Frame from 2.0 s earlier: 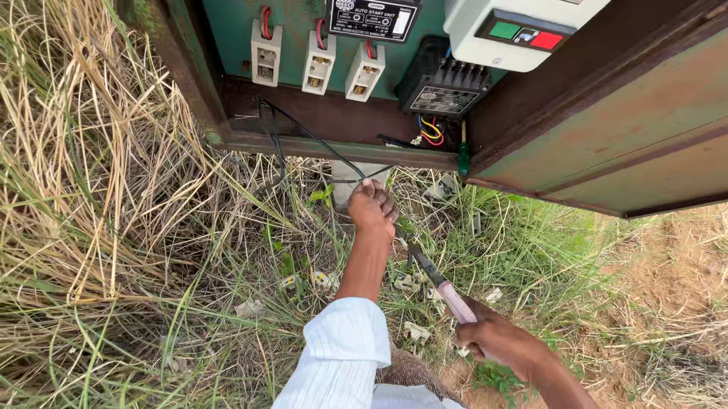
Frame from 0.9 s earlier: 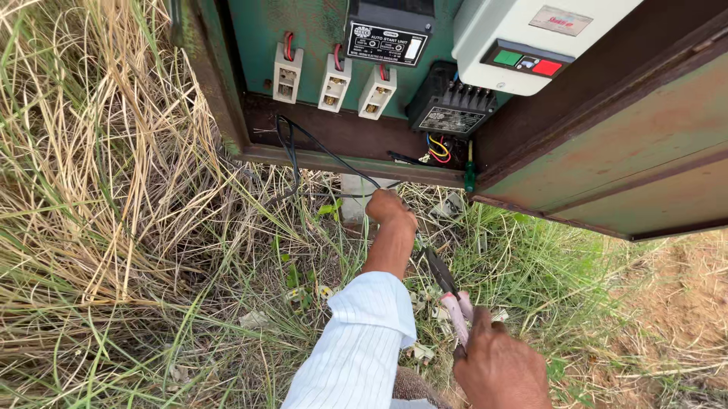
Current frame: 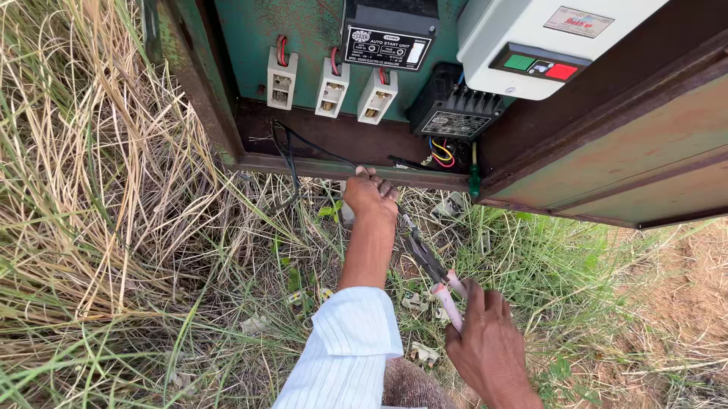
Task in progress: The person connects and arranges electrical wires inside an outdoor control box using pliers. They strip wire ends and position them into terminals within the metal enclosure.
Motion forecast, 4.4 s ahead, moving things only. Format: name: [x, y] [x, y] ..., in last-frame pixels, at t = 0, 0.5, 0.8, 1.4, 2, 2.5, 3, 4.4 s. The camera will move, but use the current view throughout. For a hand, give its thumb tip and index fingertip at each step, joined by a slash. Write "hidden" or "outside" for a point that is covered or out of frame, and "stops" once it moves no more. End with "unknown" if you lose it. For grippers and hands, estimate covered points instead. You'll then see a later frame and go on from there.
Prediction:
pliers with pink handles: [444, 286] [438, 295] [445, 297] [450, 290] [458, 298] [429, 299] [461, 297] [435, 295]
black electrical wire: [324, 152] [324, 149] [319, 148] [316, 147] [313, 154] [311, 150] [312, 148] [311, 137]
left hand: [361, 168]/[370, 173] [365, 168]/[374, 172] [358, 163]/[369, 169] [349, 168]/[361, 171] [343, 173]/[357, 178] [343, 171]/[355, 176] [341, 166]/[355, 171] [338, 151]/[354, 157]
right hand: [459, 328]/[473, 280] [472, 348]/[425, 327] [460, 351]/[443, 318] [464, 338]/[480, 292] [463, 351]/[482, 296] [432, 361]/[427, 321] [464, 351]/[482, 291] [460, 349]/[417, 330]

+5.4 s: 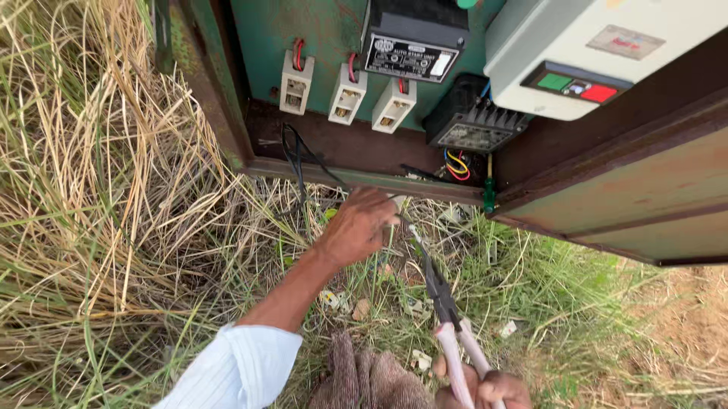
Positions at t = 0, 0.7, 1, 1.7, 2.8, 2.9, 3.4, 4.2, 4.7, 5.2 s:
pliers with pink handles: [453, 328] [471, 315] [455, 322] [464, 306] [451, 310] [437, 316] [472, 324] [456, 336] [454, 318] [469, 331]
black electrical wire: [320, 164] [323, 176] [322, 171] [321, 171] [321, 176] [318, 175] [315, 173] [319, 174] [321, 179] [320, 184]
left hand: [378, 224]/[391, 221] [375, 234]/[394, 227] [374, 235]/[389, 232] [378, 236]/[390, 229] [375, 240]/[387, 231] [370, 241]/[385, 236] [375, 238]/[386, 232] [374, 245]/[379, 242] [380, 241]/[386, 233] [378, 245]/[378, 244]
right hand: [458, 373]/[427, 346] [487, 360]/[500, 300] [458, 379]/[444, 338] [481, 350]/[493, 289] [468, 355]/[481, 300] [448, 378]/[455, 325] [475, 377]/[486, 311] [466, 405]/[441, 355] [471, 367]/[482, 307] [475, 388]/[473, 340]

